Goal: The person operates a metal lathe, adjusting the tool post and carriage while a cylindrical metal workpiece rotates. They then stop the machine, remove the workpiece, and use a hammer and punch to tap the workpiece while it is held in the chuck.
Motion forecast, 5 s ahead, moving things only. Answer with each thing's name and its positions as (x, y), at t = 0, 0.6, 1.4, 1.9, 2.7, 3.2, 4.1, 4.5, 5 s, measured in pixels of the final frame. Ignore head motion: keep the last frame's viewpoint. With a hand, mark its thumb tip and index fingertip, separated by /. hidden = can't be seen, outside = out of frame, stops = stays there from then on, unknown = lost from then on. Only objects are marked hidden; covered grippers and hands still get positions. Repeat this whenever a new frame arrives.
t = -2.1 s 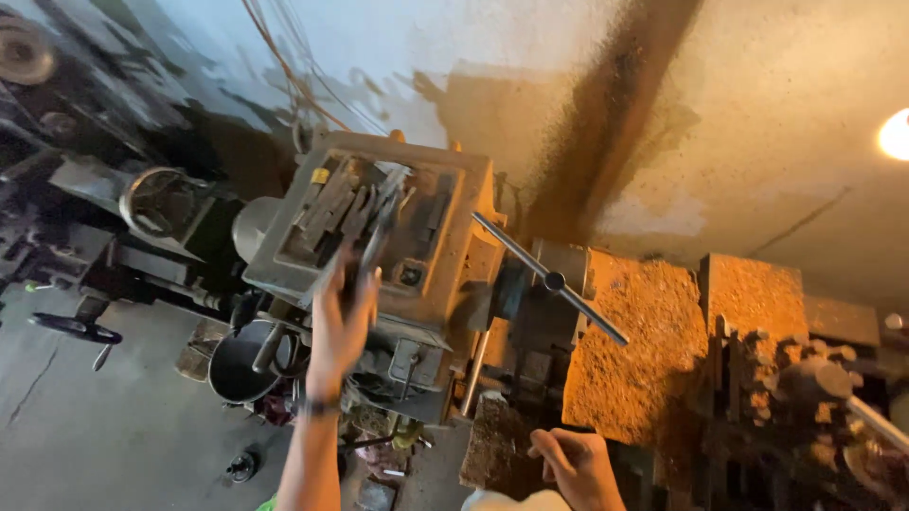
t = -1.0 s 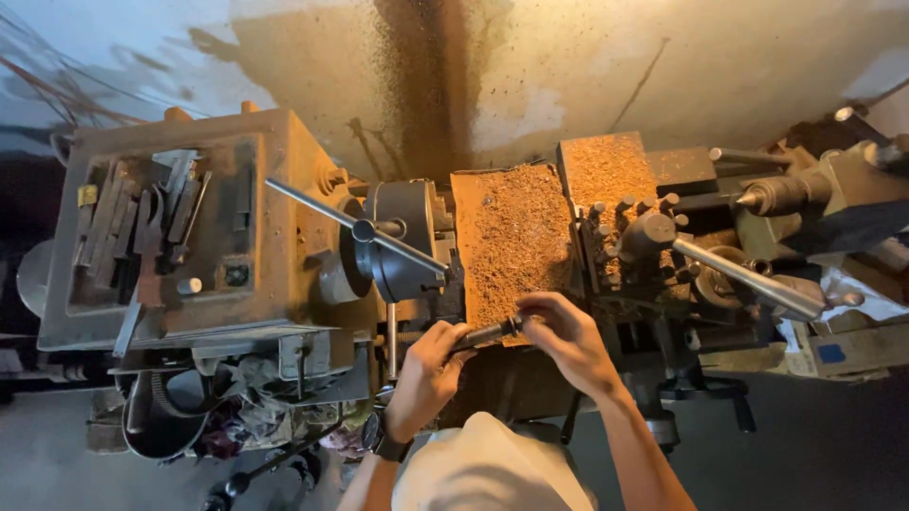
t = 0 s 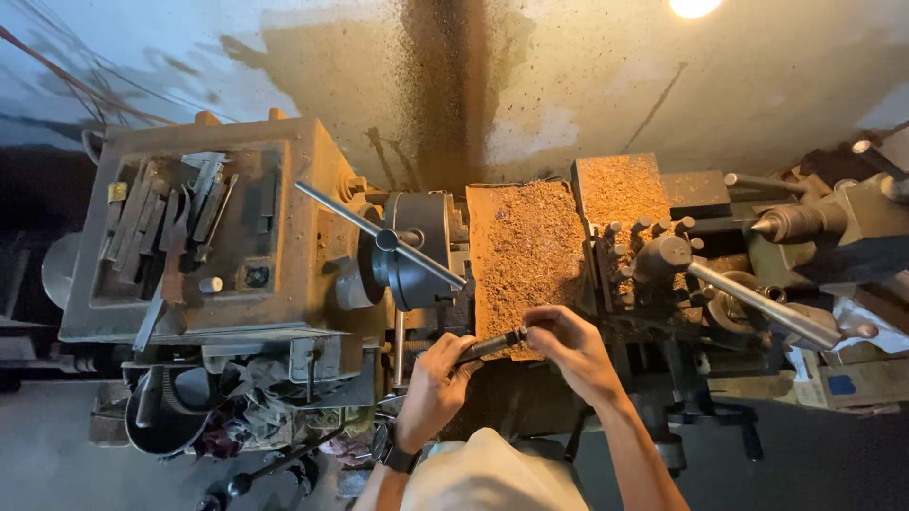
cylindrical metal workpiece: (491, 345) (488, 342) (441, 352) (360, 417) (496, 356) (520, 334) (516, 306) (491, 269) (475, 251)
small metal bushing: (521, 335) (517, 333) (530, 321) hidden hidden (238, 252) stops
left hand: (479, 363)/(478, 342) (477, 360)/(475, 338) (421, 374)/(416, 357) (353, 431)/(351, 422) (486, 383)/(479, 364) (495, 343)/(512, 364) (466, 306)/(479, 296) (410, 321)/(425, 317) (269, 214)/(320, 211)
right hand: (534, 333)/(525, 320) (526, 331)/(518, 319) (529, 328)/(522, 319) (242, 256)/(230, 243) (493, 348)/(487, 356) (542, 333)/(522, 326) (557, 303)/(545, 302) (528, 275)/(517, 277) (497, 247)/(492, 245)

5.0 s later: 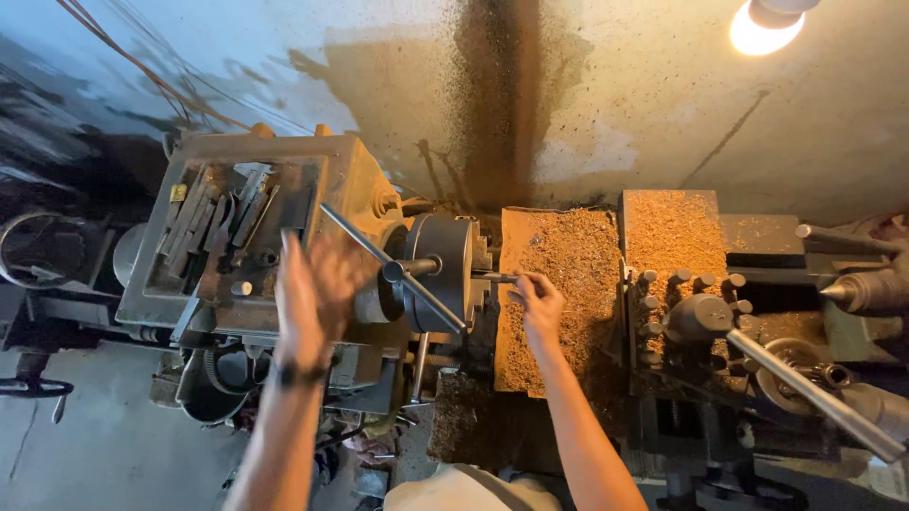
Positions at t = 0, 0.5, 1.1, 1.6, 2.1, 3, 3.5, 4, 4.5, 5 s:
T-handle chuck key: (393, 271) (399, 255) (406, 248) (405, 258) (399, 249) (441, 275) (574, 394) (558, 400) stops
left hand: (288, 233)/(338, 232) (537, 259)/(527, 211) (326, 305)/(336, 299) (500, 148)/(483, 136) (396, 302)/(392, 278) (301, 372)/(298, 359) (342, 372)/(336, 380) (342, 383)/(320, 363) (466, 393)/(462, 362) (463, 391)/(460, 362)
right hand: (521, 278)/(517, 274) (510, 278)/(507, 280) (516, 277)/(511, 277) (514, 277)/(510, 277) (414, 257)/(400, 180) (437, 290)/(437, 283) (550, 385)/(547, 379) (537, 390)/(535, 386) stops

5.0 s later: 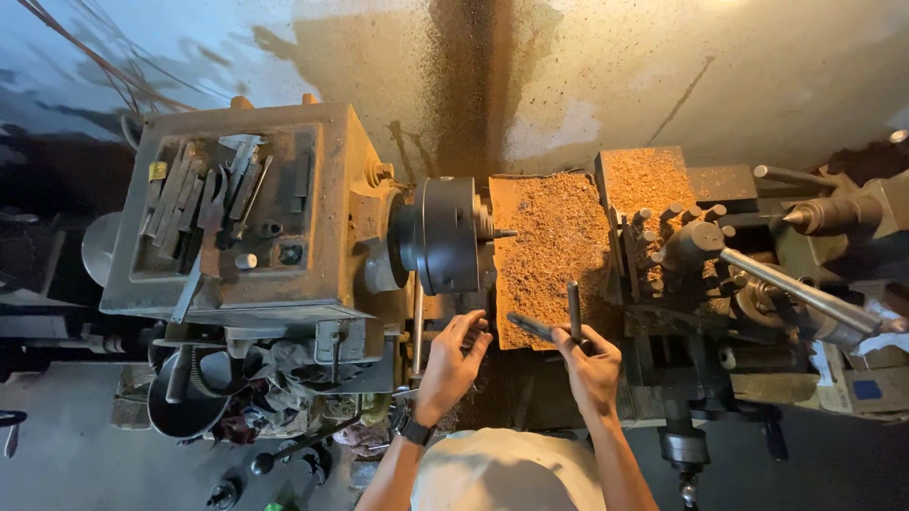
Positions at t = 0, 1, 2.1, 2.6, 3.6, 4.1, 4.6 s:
T-handle chuck key: (577, 339) (537, 219) (572, 321) (568, 323) (573, 332) (560, 222) (547, 180)
left hand: (491, 337)/(484, 312) (483, 250)/(462, 213) (348, 343)/(341, 361) (342, 367)/(325, 349) (477, 342)/(473, 323) (491, 255)/(452, 207) (487, 256)/(452, 208)
right hand: (559, 332)/(554, 330) (523, 214)/(530, 225) (552, 313)/(550, 316) (545, 317)/(543, 319) (554, 322)/(551, 325) (545, 218)/(559, 234) (536, 176)/(546, 192)

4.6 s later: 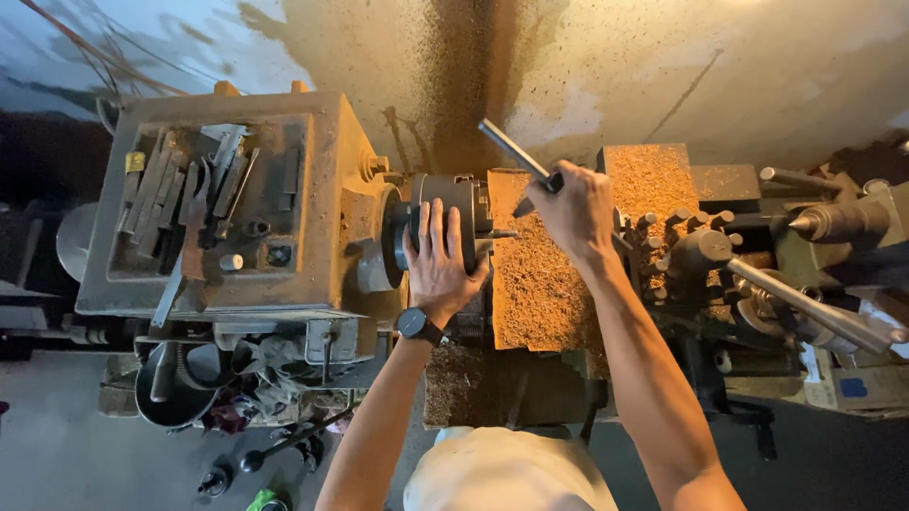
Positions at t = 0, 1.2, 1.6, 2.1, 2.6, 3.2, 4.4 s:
T-handle chuck key: (550, 180) (561, 331) (571, 334) (572, 337) (581, 338) (577, 337) (458, 252)
round lathe chuck: (447, 233) (445, 237) (445, 237) (445, 237) (445, 237) (445, 237) (421, 227)
left hand: (485, 259)/(449, 209) (337, 353)/(326, 368) (354, 343)/(339, 368) (344, 363)/(311, 347) (477, 348)/(469, 324) (490, 352)/(483, 328) (417, 333)/(385, 294)
right hand: (538, 177)/(548, 194) (536, 321)/(542, 327) (548, 324)/(553, 332) (552, 323)/(557, 336) (561, 325)/(565, 335) (556, 326)/(558, 333) (444, 276)/(452, 279)

